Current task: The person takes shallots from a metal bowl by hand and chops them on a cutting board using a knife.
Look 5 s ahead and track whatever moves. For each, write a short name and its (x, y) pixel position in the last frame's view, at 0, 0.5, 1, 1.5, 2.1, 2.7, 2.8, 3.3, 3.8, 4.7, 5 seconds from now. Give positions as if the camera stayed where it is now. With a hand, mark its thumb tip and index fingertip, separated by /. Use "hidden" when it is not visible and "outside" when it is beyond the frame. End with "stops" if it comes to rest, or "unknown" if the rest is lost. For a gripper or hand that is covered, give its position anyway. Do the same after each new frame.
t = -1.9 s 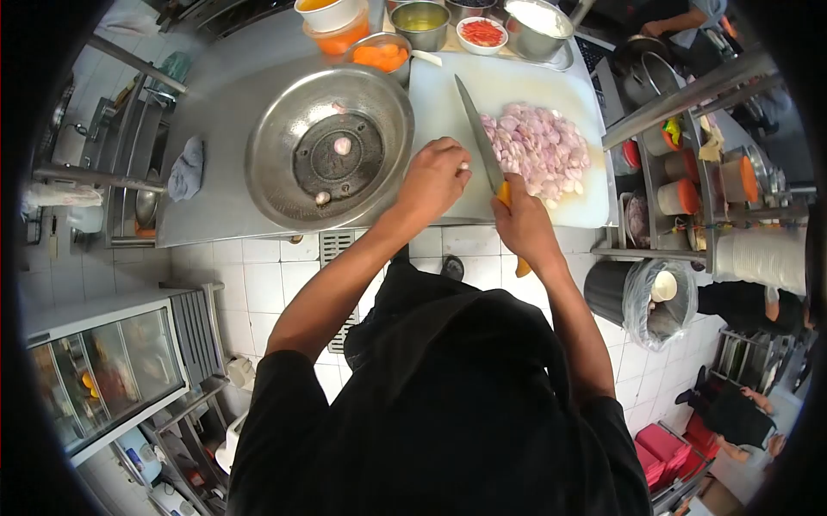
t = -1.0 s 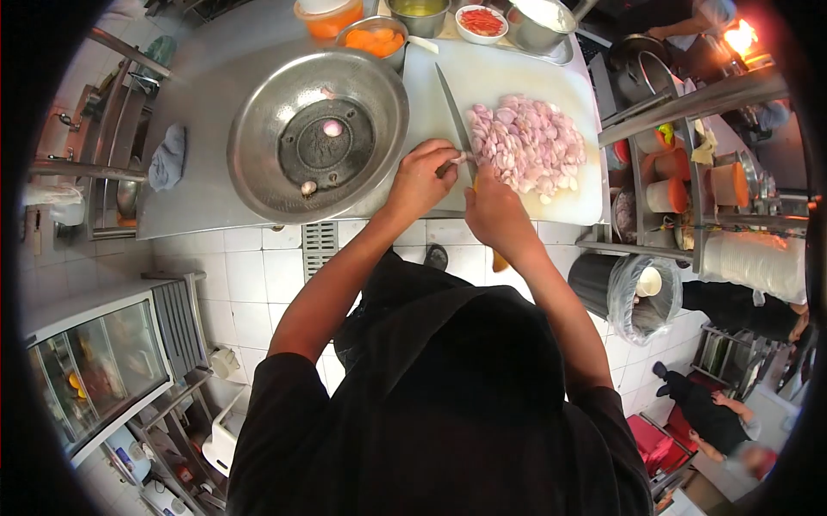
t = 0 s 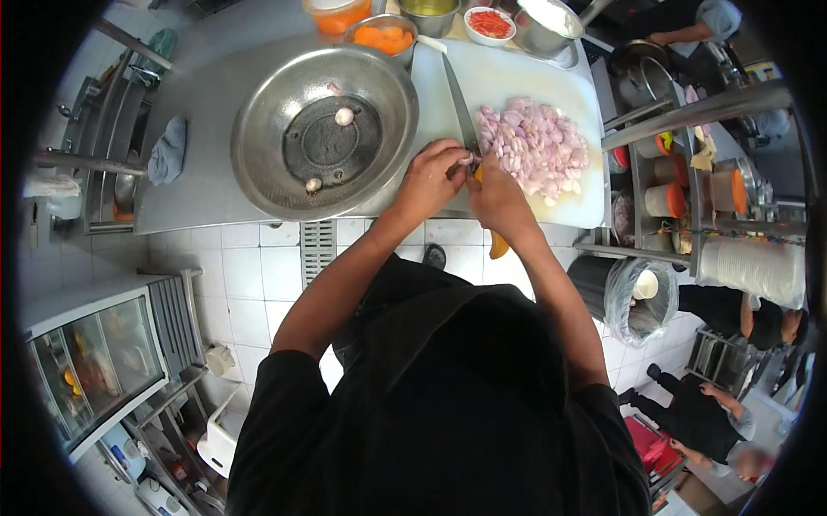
yellow-handled knife: (468, 135) (477, 138) (480, 143) (479, 160) (465, 144) (472, 152) (468, 151) (464, 147) (476, 146) (468, 154) (466, 156)
right hand: (471, 178)/(484, 173) (492, 184)/(499, 149) (494, 193)/(499, 147) (496, 212)/(498, 162) (478, 200)/(482, 154) (488, 201)/(489, 147) (481, 203)/(485, 154) (478, 199)/(480, 150) (493, 191)/(495, 141) (476, 211)/(483, 162) (479, 212)/(482, 161)

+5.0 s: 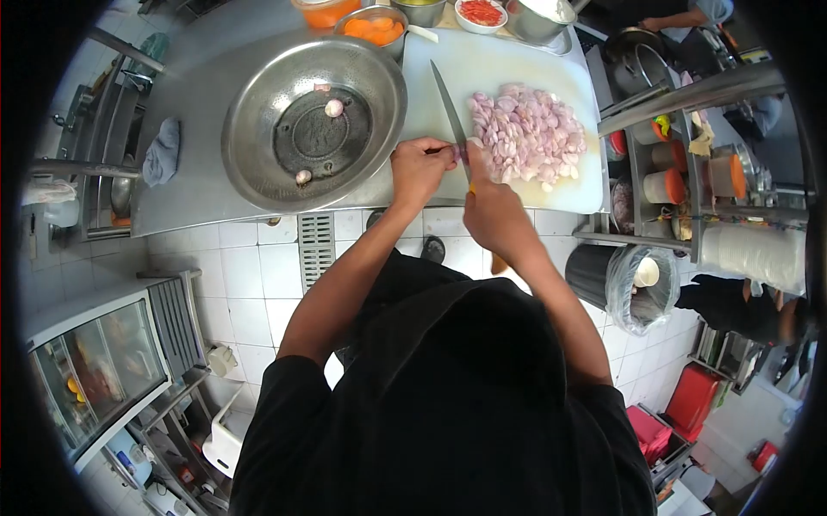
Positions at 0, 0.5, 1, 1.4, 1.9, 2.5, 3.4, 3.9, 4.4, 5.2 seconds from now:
yellow-handled knife: (460, 142) (459, 138) (462, 141) (460, 143) (460, 142) (462, 142) (454, 134) (467, 133) (472, 144) (477, 141)
round peeled shallot: (333, 108) (333, 108) (333, 108) (333, 108) (333, 108) (333, 108) (333, 108) (333, 108) (339, 105) (459, 131)
left hand: (451, 148)/(453, 149) (451, 149)/(453, 150) (453, 148)/(454, 149) (453, 149)/(454, 149) (453, 149)/(454, 149) (453, 150)/(454, 151) (452, 149)/(454, 150) (397, 112)/(395, 98) (342, 110)/(339, 97) (453, 137)/(453, 124)
right hand: (475, 198)/(476, 147) (475, 188)/(476, 135) (479, 191)/(480, 138) (475, 194)/(477, 144) (478, 193)/(478, 142) (480, 193)/(478, 138) (464, 185)/(468, 133) (480, 190)/(489, 136) (483, 194)/(490, 146) (490, 189)/(496, 141)

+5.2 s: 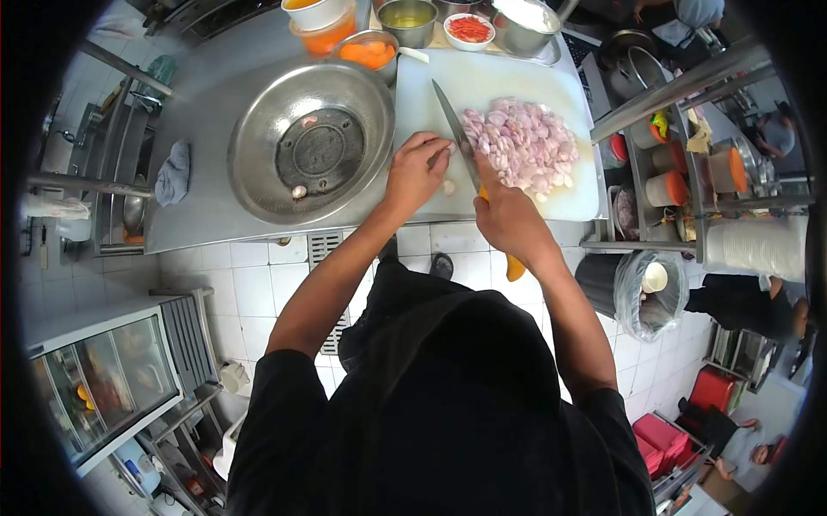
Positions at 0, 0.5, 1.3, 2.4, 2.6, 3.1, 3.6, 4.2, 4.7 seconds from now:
yellow-handled knife: (467, 156) (458, 142) (450, 134) (453, 149) (451, 141) (453, 143) (455, 146) (455, 147) (448, 136)
right hand: (480, 201)/(485, 155) (470, 186)/(473, 139) (460, 182)/(464, 137) (467, 194)/(468, 150) (466, 183)/(466, 138) (469, 182)/(468, 136) (471, 189)/(469, 143) (470, 186)/(468, 137) (461, 180)/(461, 129)

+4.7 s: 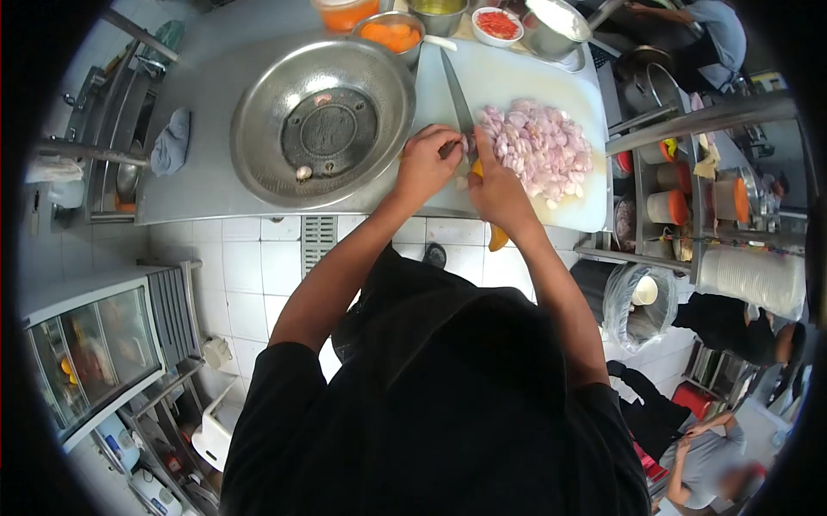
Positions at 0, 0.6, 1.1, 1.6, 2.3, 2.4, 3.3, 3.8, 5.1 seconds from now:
yellow-handled knife: (468, 132) (479, 148) (481, 157) (470, 142) (474, 146) (471, 147) (474, 146) (465, 133) (471, 151)
right hand: (476, 178)/(482, 126) (487, 194)/(494, 145) (491, 205)/(496, 150) (480, 192)/(484, 142) (485, 195)/(488, 142) (482, 194)/(485, 141) (484, 190)/(487, 138) (474, 179)/(479, 130) (487, 198)/(487, 150)

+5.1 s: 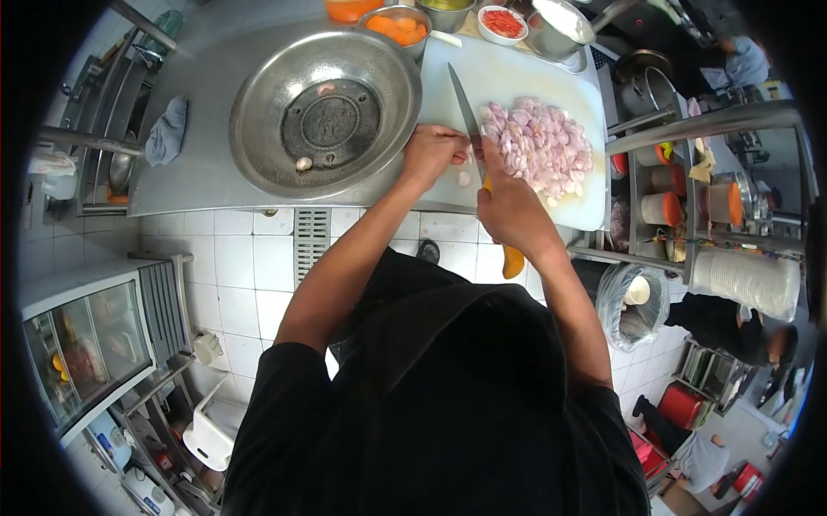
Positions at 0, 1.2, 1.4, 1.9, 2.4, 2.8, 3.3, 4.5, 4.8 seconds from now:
yellow-handled knife: (477, 146) (495, 134) (465, 161) (487, 151) (488, 151) (488, 152) (489, 168) (465, 128) (482, 132)
small peeled shallot: (304, 164) (304, 164) (304, 164) (383, 154) (466, 151) stops
left hand: (467, 140)/(467, 141) (459, 148)/(456, 139) (441, 177)/(440, 160) (308, 164)/(306, 149) (470, 154)/(463, 140) (459, 162)/(458, 143) (463, 154)/(463, 146) (457, 153)/(461, 148) (463, 149)/(470, 139)
right hand: (492, 194)/(493, 146) (499, 183)/(510, 130) (477, 218)/(486, 164) (503, 206)/(508, 156) (499, 207)/(507, 157) (499, 206)/(508, 159) (502, 223)/(509, 173) (474, 179)/(481, 130) (493, 182)/(501, 133)

